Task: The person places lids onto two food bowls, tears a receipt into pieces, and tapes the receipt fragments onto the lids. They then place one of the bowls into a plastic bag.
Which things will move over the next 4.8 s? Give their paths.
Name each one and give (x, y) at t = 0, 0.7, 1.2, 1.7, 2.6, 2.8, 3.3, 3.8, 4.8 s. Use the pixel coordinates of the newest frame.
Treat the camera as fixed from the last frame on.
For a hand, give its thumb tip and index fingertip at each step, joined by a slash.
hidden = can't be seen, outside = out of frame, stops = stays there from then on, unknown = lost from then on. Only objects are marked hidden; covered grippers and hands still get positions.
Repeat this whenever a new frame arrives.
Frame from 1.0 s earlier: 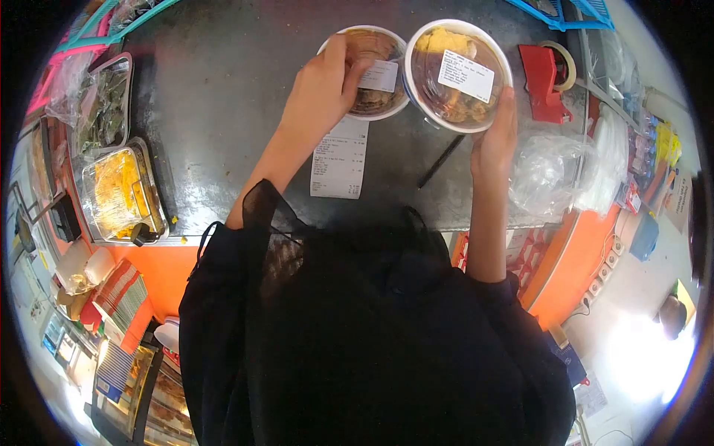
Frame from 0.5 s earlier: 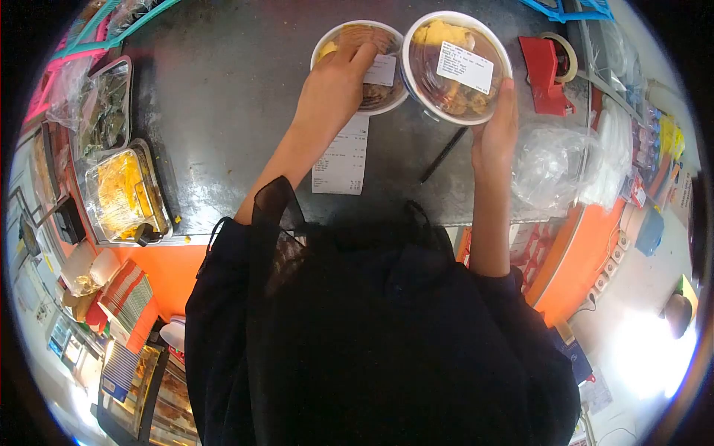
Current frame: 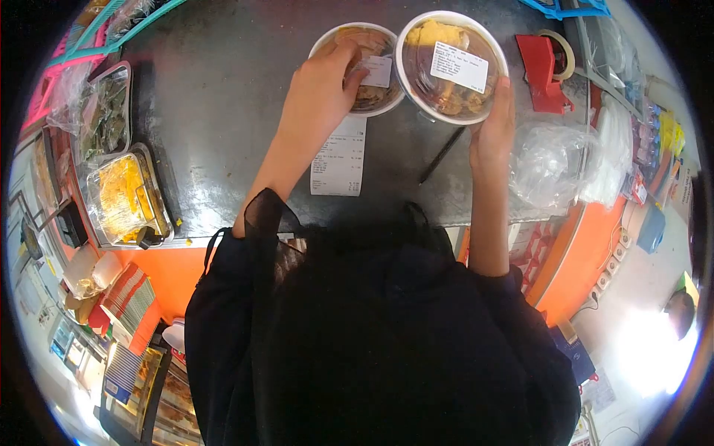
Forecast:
round lidded food bowl: (452, 68) (449, 69) (447, 70) (445, 70) (445, 70) (445, 70) (447, 71) (487, 77) (470, 74)
small white printed label: (375, 71) (375, 69) (374, 75) (383, 77) hidden hidden (359, 88) (295, 55) (329, 142)
white printed order label: (460, 67) (456, 69) (453, 72) (450, 71) (450, 72) (450, 73) (452, 72) (493, 77) (469, 76)
left hand: (360, 64)/(355, 55) (364, 61)/(359, 54) (376, 71)/(367, 62) (368, 71)/(369, 60) (376, 85)/(381, 68) (372, 89)/(374, 73) (344, 74)/(340, 75) (269, 79)/(276, 63) (385, 155)/(315, 152)
right hand: (508, 81)/(486, 68) (505, 82)/(489, 68) (507, 80)/(492, 67) (512, 80)/(489, 68) (510, 82)/(489, 67) (511, 82)/(489, 68) (511, 84)/(489, 69) (532, 93)/(514, 81) (469, 68)/(466, 60)

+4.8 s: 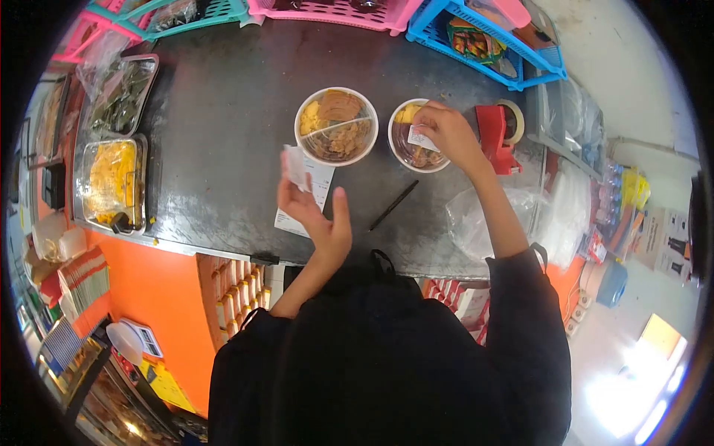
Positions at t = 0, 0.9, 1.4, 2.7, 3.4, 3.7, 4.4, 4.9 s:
small white printed label: (295, 166) (399, 98) (407, 98) (333, 149) (428, 137) (431, 136) (438, 135) (429, 137)
white printed order label: (423, 137) (430, 143) (487, 111) (333, 129) stops
left hand: (336, 186)/(283, 172) (422, 119)/(401, 86) (421, 120)/(408, 88) (328, 157)/(318, 142) (444, 195)/(434, 156) (444, 190)/(424, 140) (449, 175)/(429, 130) (418, 168)/(397, 145)
right hand: (421, 129)/(420, 123) (435, 139)/(435, 125) (483, 112)/(483, 106) (364, 152)/(364, 132) (432, 130)/(443, 138) (430, 133)/(449, 135) (440, 131)/(455, 127) (463, 138)/(455, 130)

